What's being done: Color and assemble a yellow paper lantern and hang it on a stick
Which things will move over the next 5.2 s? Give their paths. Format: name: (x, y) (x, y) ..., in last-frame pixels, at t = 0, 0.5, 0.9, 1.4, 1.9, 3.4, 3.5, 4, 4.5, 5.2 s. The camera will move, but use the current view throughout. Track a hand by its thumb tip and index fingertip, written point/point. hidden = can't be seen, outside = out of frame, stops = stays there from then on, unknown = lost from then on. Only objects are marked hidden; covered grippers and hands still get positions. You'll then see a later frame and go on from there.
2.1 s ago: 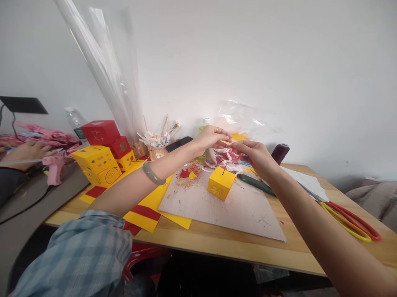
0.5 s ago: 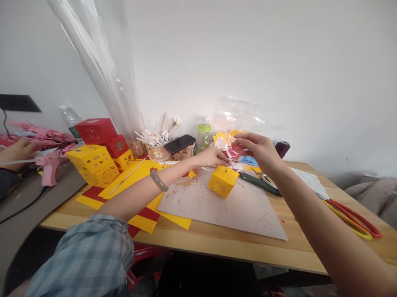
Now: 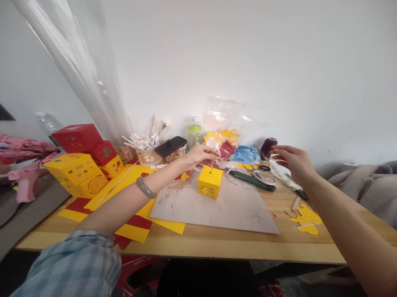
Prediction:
yellow paper cube lantern with red string: (210, 181) (214, 179) (213, 180) (204, 181) (206, 185) (202, 179) stops
thin wooden stick: (287, 166) (284, 174) (276, 170) stops
thick wooden dowel stick: (152, 126) (152, 126) (152, 126) (152, 126) (152, 126) (153, 117) (155, 134) (164, 116) (191, 158) (210, 175)
left hand: (220, 159)/(220, 158) (223, 151)/(222, 151) (226, 151)/(223, 155) (222, 154)/(219, 157) (218, 156)/(218, 157) (172, 128)/(169, 125) (168, 123)/(165, 121) (167, 97)/(164, 97) (207, 120)/(214, 117) (220, 153)/(218, 157)
right hand: (273, 149)/(269, 147) (272, 153)/(269, 152) (220, 155)/(215, 148) (219, 146)/(217, 153) (218, 146)/(217, 151) (209, 136)/(212, 147) (210, 136)/(211, 146) (211, 138)/(211, 147) (215, 137)/(214, 146) (221, 145)/(218, 152)

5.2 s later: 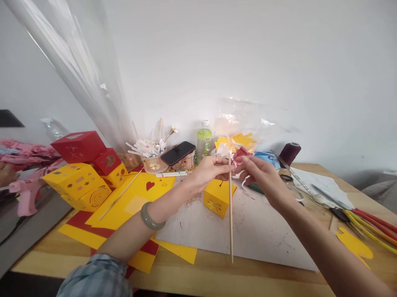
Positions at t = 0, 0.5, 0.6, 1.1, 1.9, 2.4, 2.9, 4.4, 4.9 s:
yellow paper cube lantern with red string: (219, 197) (215, 184) (214, 184) (215, 193) (220, 200) (219, 199) (219, 198) (219, 195) (216, 192)
thick wooden dowel stick: (231, 202) (245, 191) (258, 188) (245, 186) (250, 191) (245, 187) (250, 187) (256, 177) (242, 193)
left hand: (239, 167)/(235, 171) (224, 161)/(224, 162) (223, 161)/(222, 162) (223, 159)/(221, 159) (228, 163)/(228, 164) (229, 164)/(229, 167) (225, 158)/(225, 159) (231, 171)/(234, 166) (226, 162)/(227, 160)
right hand: (240, 157)/(234, 164) (241, 164)/(237, 163) (246, 161)/(240, 163) (225, 168)/(224, 162) (229, 164)/(231, 168) (229, 162)/(229, 166) (234, 160)/(234, 166) (249, 151)/(245, 155) (223, 172)/(222, 171)

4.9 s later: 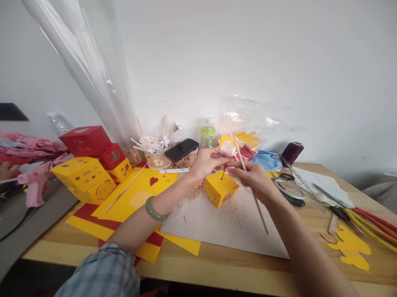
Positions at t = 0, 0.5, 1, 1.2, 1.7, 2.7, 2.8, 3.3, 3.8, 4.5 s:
thick wooden dowel stick: (251, 186) (246, 184) (248, 183) (248, 184) (248, 183) (251, 177) (251, 177) (253, 175) stops
left hand: (231, 159)/(232, 158) (221, 148)/(224, 147) (208, 159)/(214, 162) (210, 169)/(220, 171) (232, 173)/(233, 174) (232, 162)/(232, 164) (232, 162)/(232, 162) (230, 159)/(231, 159) (232, 160)/(233, 159) (233, 161)/(234, 161)
right hand: (228, 169)/(226, 168) (226, 166)/(231, 171) (228, 164)/(230, 169) (229, 165)/(230, 169) (230, 164)/(229, 168) (238, 160)/(232, 160) (238, 160)/(232, 159) (238, 159)/(237, 158) (235, 161)/(236, 159) (242, 157)/(236, 159)

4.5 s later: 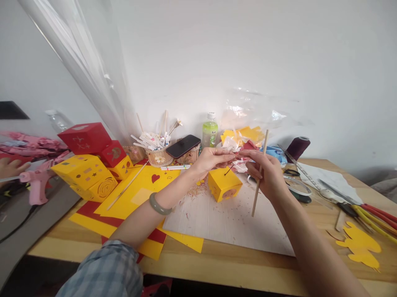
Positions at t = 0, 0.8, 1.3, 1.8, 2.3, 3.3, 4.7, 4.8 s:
yellow paper cube lantern with red string: (225, 184) (227, 184) (227, 183) (231, 182) (233, 182) stops
left hand: (237, 157)/(238, 157) (229, 149)/(232, 151) (226, 149)/(230, 149) (229, 148)/(233, 150) (230, 149)/(234, 152) (233, 158)/(230, 161) (231, 159)/(241, 150) (231, 158)/(242, 150)
right hand: (247, 152)/(240, 155) (252, 149)/(246, 154) (252, 149)/(244, 148) (251, 152)/(243, 143) (253, 151)/(243, 143) (251, 151)/(243, 144) (236, 161)/(235, 160) (235, 161)/(234, 161)

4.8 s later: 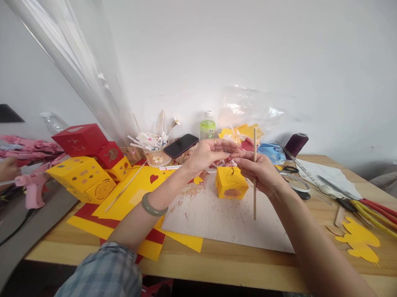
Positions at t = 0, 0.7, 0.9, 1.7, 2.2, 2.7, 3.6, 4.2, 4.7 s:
yellow paper cube lantern with red string: (231, 183) (232, 183) (232, 183) (227, 188) (221, 192) (216, 191) (215, 191) (218, 199) (218, 201)
thick wooden dowel stick: (255, 174) (256, 173) (257, 172) (262, 170) (267, 168) (243, 180) (269, 202) (273, 198) (268, 192)
left hand: (229, 156)/(239, 148) (228, 156)/(237, 144) (231, 160)/(236, 149) (236, 155)/(235, 158) (237, 154)/(236, 161) (237, 149)/(232, 156) (223, 143)/(224, 147) (237, 149)/(235, 157) (234, 150)/(232, 155)
right hand: (232, 160)/(231, 159) (236, 158)/(239, 160) (237, 159)/(240, 159) (241, 158)/(245, 162) (247, 151)/(248, 155) (223, 186)/(224, 184) (235, 182)/(240, 189) (250, 158)/(231, 156) (245, 162)/(232, 151)

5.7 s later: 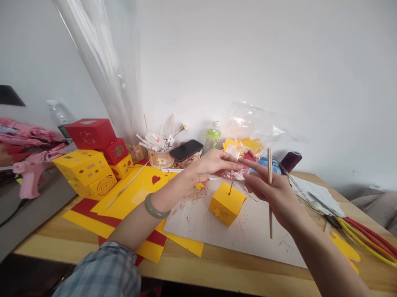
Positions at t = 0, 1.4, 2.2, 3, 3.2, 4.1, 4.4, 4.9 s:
yellow paper cube lantern with red string: (227, 204) (221, 199) (226, 203) (227, 206) (229, 206) (221, 201) (228, 205) (228, 215)
thick wooden dowel stick: (270, 193) (262, 183) (258, 176) (273, 178) (274, 176) (324, 187) (317, 187) (309, 187)
left hand: (246, 169)/(244, 169) (237, 158)/(236, 161) (242, 158)/(240, 163) (241, 161)/(247, 163) (242, 161)/(250, 166) (255, 156)/(249, 177) (255, 159)/(260, 171) (262, 165)/(265, 171)
right hand: (244, 172)/(238, 162) (239, 172)/(242, 179) (242, 169)/(242, 173) (249, 168)/(249, 171) (252, 166)/(252, 170) (278, 166)/(272, 164) (275, 170)/(270, 167) (279, 173)/(275, 170)

